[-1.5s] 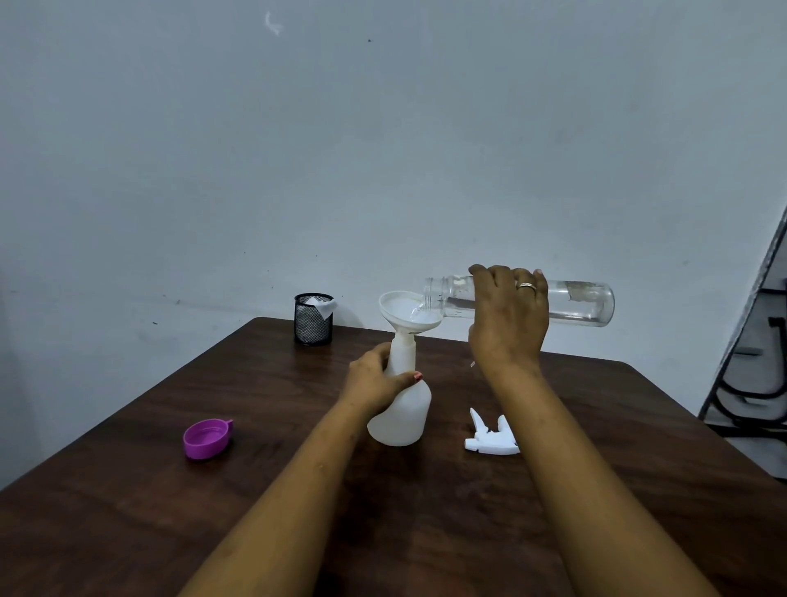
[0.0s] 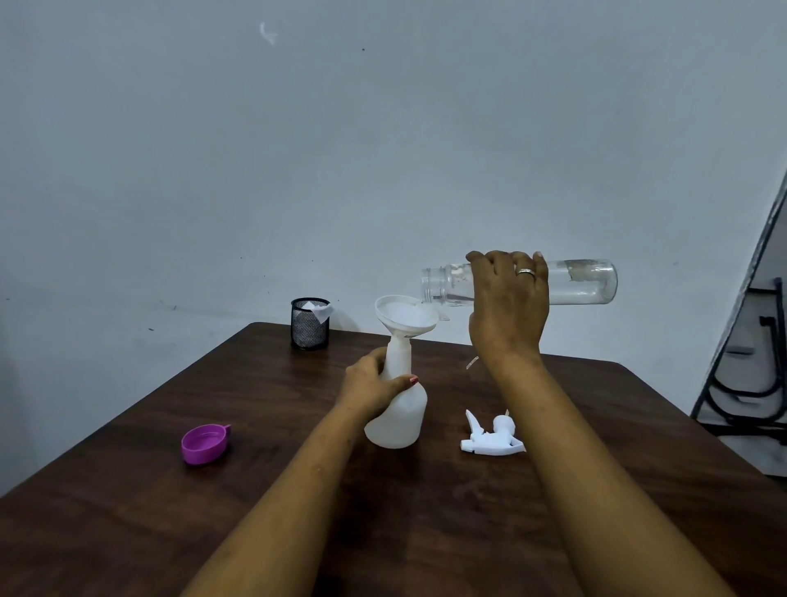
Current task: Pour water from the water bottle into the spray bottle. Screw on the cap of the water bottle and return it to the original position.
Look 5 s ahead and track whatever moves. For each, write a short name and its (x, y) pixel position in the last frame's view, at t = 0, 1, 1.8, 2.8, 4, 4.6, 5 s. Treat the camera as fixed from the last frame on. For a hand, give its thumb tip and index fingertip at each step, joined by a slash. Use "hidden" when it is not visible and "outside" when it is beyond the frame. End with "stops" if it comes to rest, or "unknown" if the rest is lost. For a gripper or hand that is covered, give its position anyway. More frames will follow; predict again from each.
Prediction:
clear water bottle: (521, 283) (522, 257) (493, 246) (462, 327) (400, 413) (402, 416) (420, 399)
purple bottle cap: (204, 443) (204, 443) (204, 443) hidden (328, 408) (416, 330) (402, 326)
left hand: (415, 373)/(396, 347) (414, 373)/(396, 347) (417, 375)/(393, 353) (249, 428)/(257, 393) (348, 408)/(331, 395) (446, 336)/(431, 303) (432, 327)/(386, 311)
right hand: (496, 305)/(483, 262) (504, 278)/(476, 243) (475, 263)/(447, 249) (427, 304)/(460, 273) (371, 418)/(400, 369) (372, 431)/(402, 380) (396, 420)/(439, 371)

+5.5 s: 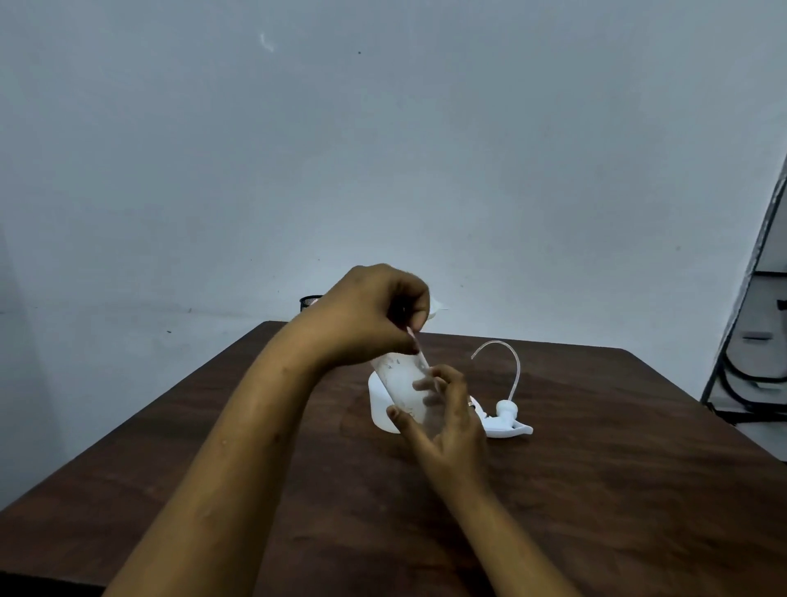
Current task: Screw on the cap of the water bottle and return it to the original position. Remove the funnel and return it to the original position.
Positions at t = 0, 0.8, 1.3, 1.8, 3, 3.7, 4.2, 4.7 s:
clear water bottle: (414, 394) (423, 386) (429, 382) (424, 393) (576, 339) (523, 314) (514, 309) (517, 304)
purple bottle cap: (400, 316) (407, 324) (413, 311) (430, 320) (600, 281) (530, 270) (520, 266) (522, 265)
left hand: (412, 343)/(417, 331) (428, 302)/(438, 297) (417, 305)/(437, 304) (464, 253)/(432, 301) (469, 337)/(467, 332) (482, 353)/(483, 353) stops
right hand: (391, 407)/(424, 371) (400, 400)/(434, 370) (405, 399)/(439, 367) (397, 406)/(431, 364) (552, 349)/(591, 327) (513, 327)/(536, 306) (505, 330)/(537, 312) (516, 306)/(515, 298)

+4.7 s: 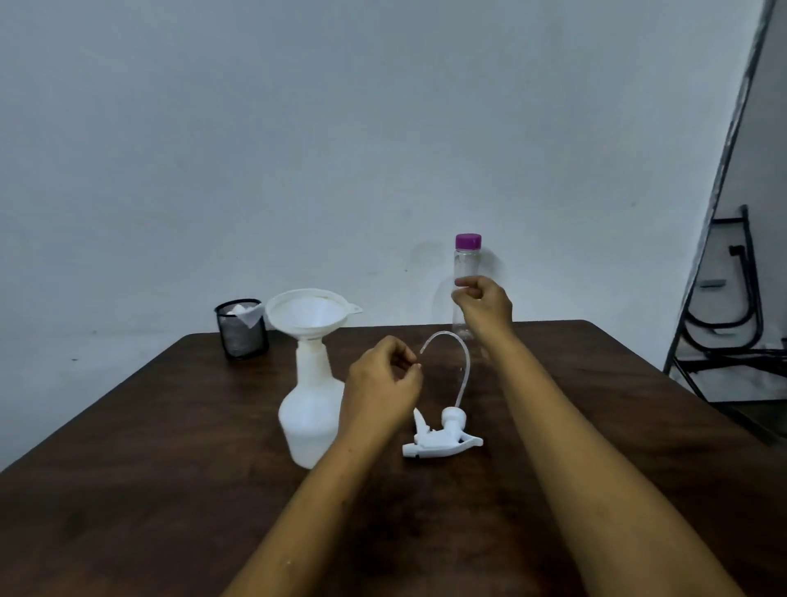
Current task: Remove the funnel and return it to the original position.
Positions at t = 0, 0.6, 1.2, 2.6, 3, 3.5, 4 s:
white plastic funnel: (309, 314) (306, 307) (303, 314) (326, 262) (404, 287) (403, 325) (397, 327)
translucent white spray bottle: (314, 412) (330, 414) (326, 416) (296, 426) (314, 411) (331, 360) (334, 357)
left hand: (415, 362)/(416, 364) (330, 362)/(310, 348) (332, 364)/(319, 350) (326, 315)/(259, 234) (344, 400)/(310, 362) (353, 359)/(325, 330) (351, 352)/(330, 327)
right hand: (457, 293)/(456, 282) (278, 319)/(310, 273) (275, 334)/(293, 278) (357, 236)/(353, 227) (428, 273)/(420, 260) (414, 304)/(406, 298) (407, 310)/(400, 292)

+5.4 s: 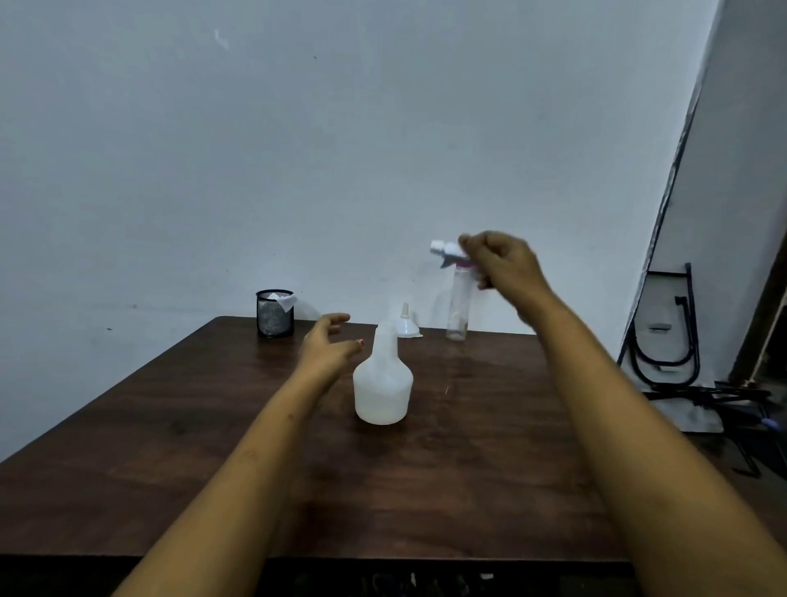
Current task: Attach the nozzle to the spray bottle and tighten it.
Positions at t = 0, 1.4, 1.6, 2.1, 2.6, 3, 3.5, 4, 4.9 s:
white trigger spray nozzle with tube: (456, 254) (446, 173) (436, 187) (421, 204) (426, 177) (430, 161) (460, 194) (488, 244) (406, 273)
left hand: (360, 341)/(349, 316) (368, 341)/(366, 317) (371, 335)/(376, 312) (369, 333)/(370, 313) (385, 313)/(381, 300) (393, 311)/(400, 318) (388, 318)/(397, 323) (388, 316)/(396, 308) (412, 285)/(416, 269)
right hand: (458, 242)/(462, 257) (472, 102)/(445, 162) (460, 119)/(437, 176) (442, 143)/(423, 195) (444, 114)/(426, 172) (465, 93)/(411, 155) (420, 240)/(417, 220) (427, 273)/(423, 276) (386, 326)/(386, 311)

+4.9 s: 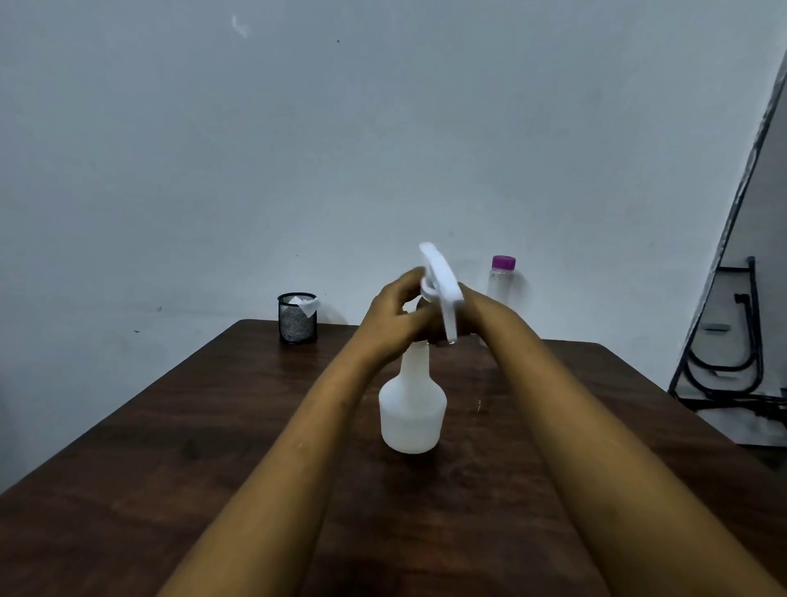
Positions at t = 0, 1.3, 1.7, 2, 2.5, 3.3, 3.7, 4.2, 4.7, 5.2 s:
white trigger spray nozzle with tube: (439, 281) (409, 320) (410, 314) (406, 315) (409, 312) (407, 313) (405, 312) (407, 310) (406, 307) (415, 313)
left hand: (447, 298)/(453, 279) (427, 362)/(420, 334) (424, 373)/(413, 342) (423, 372)/(410, 337) (425, 370)/(409, 339) (425, 369)/(412, 336) (427, 368)/(407, 335) (424, 368)/(412, 342) (422, 369)/(412, 349) (423, 369)/(413, 350)
right hand: (416, 341)/(416, 323) (413, 338)/(410, 303) (401, 340)/(431, 306) (393, 335)/(407, 323) (396, 343)/(416, 333) (396, 342)/(421, 331) (409, 339)/(410, 331) (418, 340)/(408, 323) (410, 340)/(405, 331) (398, 339)/(422, 325)

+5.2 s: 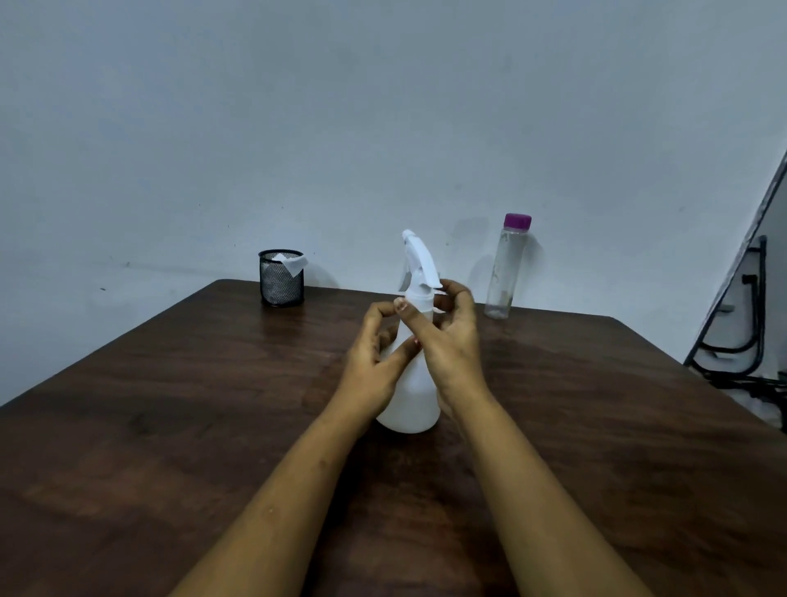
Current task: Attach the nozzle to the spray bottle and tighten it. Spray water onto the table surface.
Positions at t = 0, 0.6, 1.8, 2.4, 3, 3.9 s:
white trigger spray nozzle with tube: (419, 266) (424, 264) (424, 265) (428, 271) (374, 303) (367, 307)
translucent white spray bottle: (411, 383) (412, 381) (413, 380) (411, 385) (446, 406) (441, 402)
left hand: (427, 334)/(416, 311) (427, 335)/(413, 314) (436, 338)/(423, 314) (395, 346)/(418, 327) (204, 360)/(214, 355) (214, 365)/(225, 360)
right hand: (396, 297)/(428, 281) (397, 294)/(413, 290) (405, 298)/(404, 294) (376, 313)/(404, 280) (351, 287)/(354, 335) (336, 296)/(342, 322)

